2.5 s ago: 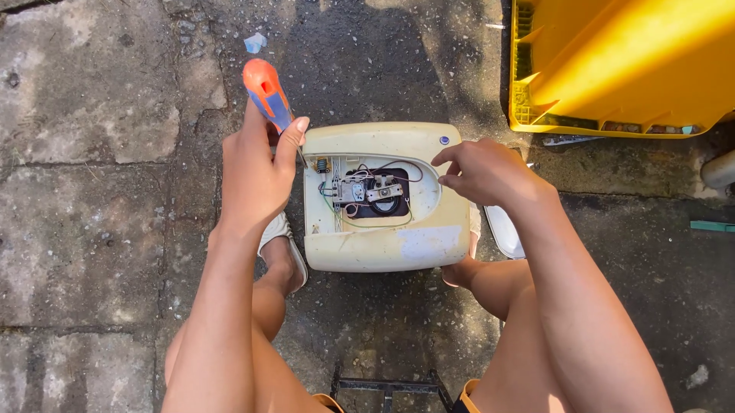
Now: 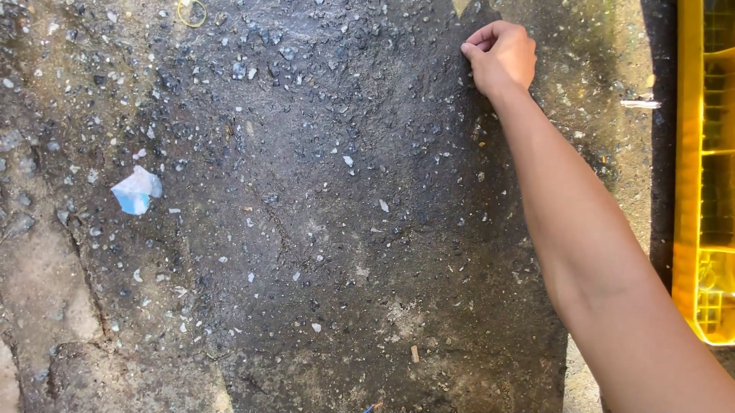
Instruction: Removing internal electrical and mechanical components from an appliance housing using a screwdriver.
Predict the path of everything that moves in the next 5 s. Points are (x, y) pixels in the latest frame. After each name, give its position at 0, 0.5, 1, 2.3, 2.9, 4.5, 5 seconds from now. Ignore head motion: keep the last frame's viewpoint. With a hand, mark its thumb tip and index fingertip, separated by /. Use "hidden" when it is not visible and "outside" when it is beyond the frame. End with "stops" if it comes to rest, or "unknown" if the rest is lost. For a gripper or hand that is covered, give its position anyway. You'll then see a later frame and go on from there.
small brass nut: (464, 48) (475, 91) (588, 254) hidden hidden hidden hidden
right hand: (467, 47)/(467, 49) (481, 88)/(483, 91) (587, 262)/(582, 256) unknown

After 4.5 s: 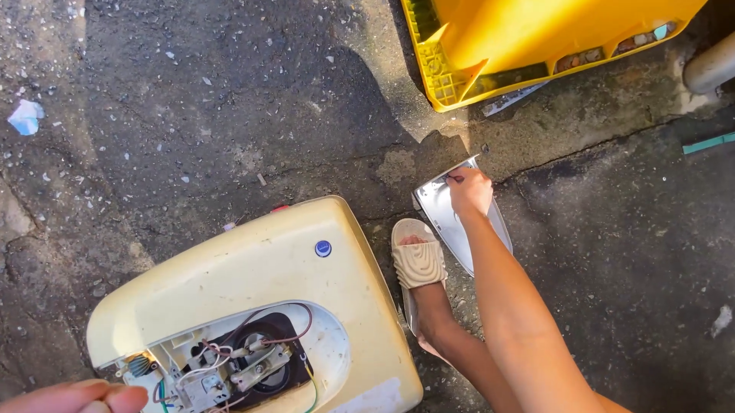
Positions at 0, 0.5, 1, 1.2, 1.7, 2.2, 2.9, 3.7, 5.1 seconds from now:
small brass nut: hidden hidden hidden (156, 342) outside outside outside outside hidden
small metal screw: hidden (449, 176) (414, 193) (383, 208) outside outside outside outside hidden
right hand: (449, 181)/(451, 176) (452, 181)/(453, 176) (458, 174)/(461, 174) (461, 177)/(463, 176) outside outside outside outside unknown

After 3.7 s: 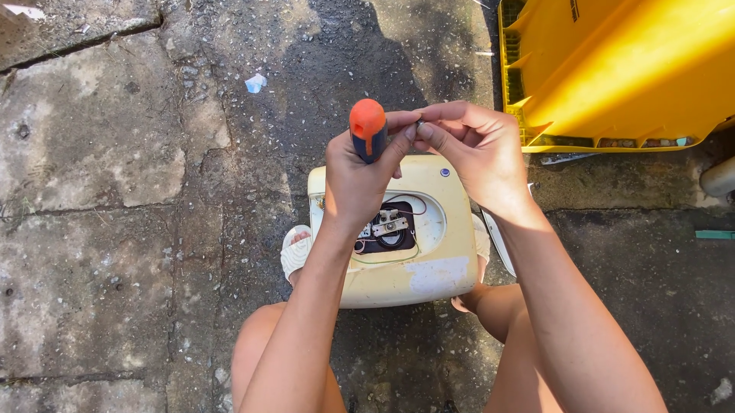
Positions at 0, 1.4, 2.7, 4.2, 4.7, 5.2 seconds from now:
orange and blue screwdriver: (370, 142) (361, 143) hidden (375, 200) (335, 172) (337, 174)
left hand: (411, 132)/(411, 117) (417, 133)/(415, 115) (309, 177)/(323, 157) (381, 215)/(379, 198) (349, 177)/(338, 164) (354, 179)/(340, 165)
right hand: (417, 129)/(418, 113) (432, 125)/(440, 122) (504, 218)/(501, 217) (375, 223)/(365, 179) (409, 231)/(400, 222) (405, 223)/(412, 219)

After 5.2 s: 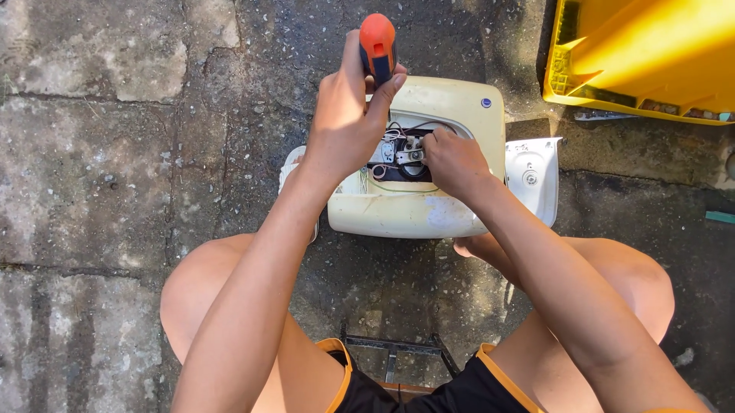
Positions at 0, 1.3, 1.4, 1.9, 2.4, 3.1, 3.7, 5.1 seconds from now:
orange and blue screwdriver: (381, 67) (388, 95) (387, 88) (382, 78) (363, 71) (361, 70) (375, 71) (345, 62)
left hand: (400, 75)/(386, 56) (405, 106)/(387, 89) (404, 102)/(386, 84) (401, 89)/(385, 69) (385, 78)/(370, 63) (385, 79)/(368, 65) (397, 77)/(380, 62) (366, 73)/(348, 58)
right hand: (425, 156)/(433, 152) (430, 157)/(437, 153) (429, 158)/(437, 154) (426, 139)/(426, 143) (429, 140)/(426, 143) (428, 138)/(424, 140) (452, 149)/(442, 147) (414, 138)/(412, 139)

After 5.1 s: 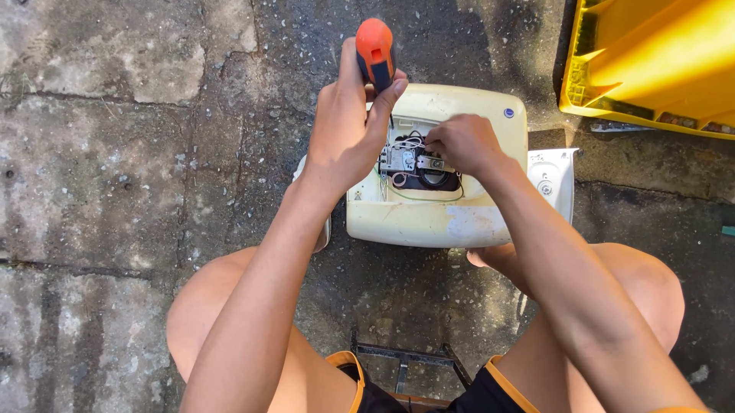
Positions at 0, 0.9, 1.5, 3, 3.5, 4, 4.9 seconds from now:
orange and blue screwdriver: (380, 71) (387, 80) (350, 120) (348, 68) (389, 100) (387, 107) (389, 119)
left hand: (402, 83)/(382, 67) (412, 89)/(388, 79) (380, 129)/(355, 112) (370, 83)/(351, 70) (398, 114)/(387, 97) (398, 117)/(387, 99) (399, 129)/(395, 118)
right hand: (431, 147)/(429, 147) (474, 115)/(494, 129) (525, 144)/(520, 140) (415, 149)/(413, 122) (430, 104)/(426, 92) (437, 104)/(432, 93) (433, 108)/(427, 98)

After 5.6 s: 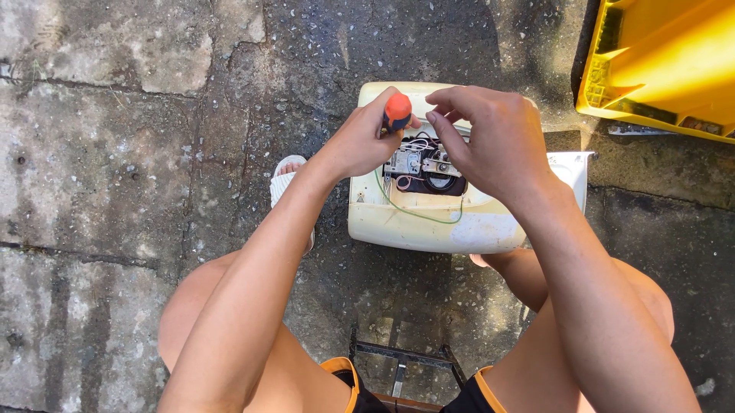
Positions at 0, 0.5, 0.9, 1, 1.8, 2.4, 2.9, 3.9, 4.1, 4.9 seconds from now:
left hand: (394, 135)/(410, 121) (395, 134)/(395, 126) (404, 130)/(413, 132) (401, 130)/(409, 125) (398, 129)/(397, 121) (408, 133)/(413, 104) (405, 125)/(392, 105) (406, 138)/(397, 122) (404, 129)/(396, 118) (402, 138)/(405, 126)
right hand: (434, 115)/(428, 103) (408, 115)/(415, 85) (398, 117)/(411, 103) (395, 108)/(417, 92) (399, 116)/(398, 104) (407, 121)/(388, 114) (390, 108)/(402, 109) (405, 128)/(382, 103) (387, 117)/(403, 100) (410, 121)/(391, 106)

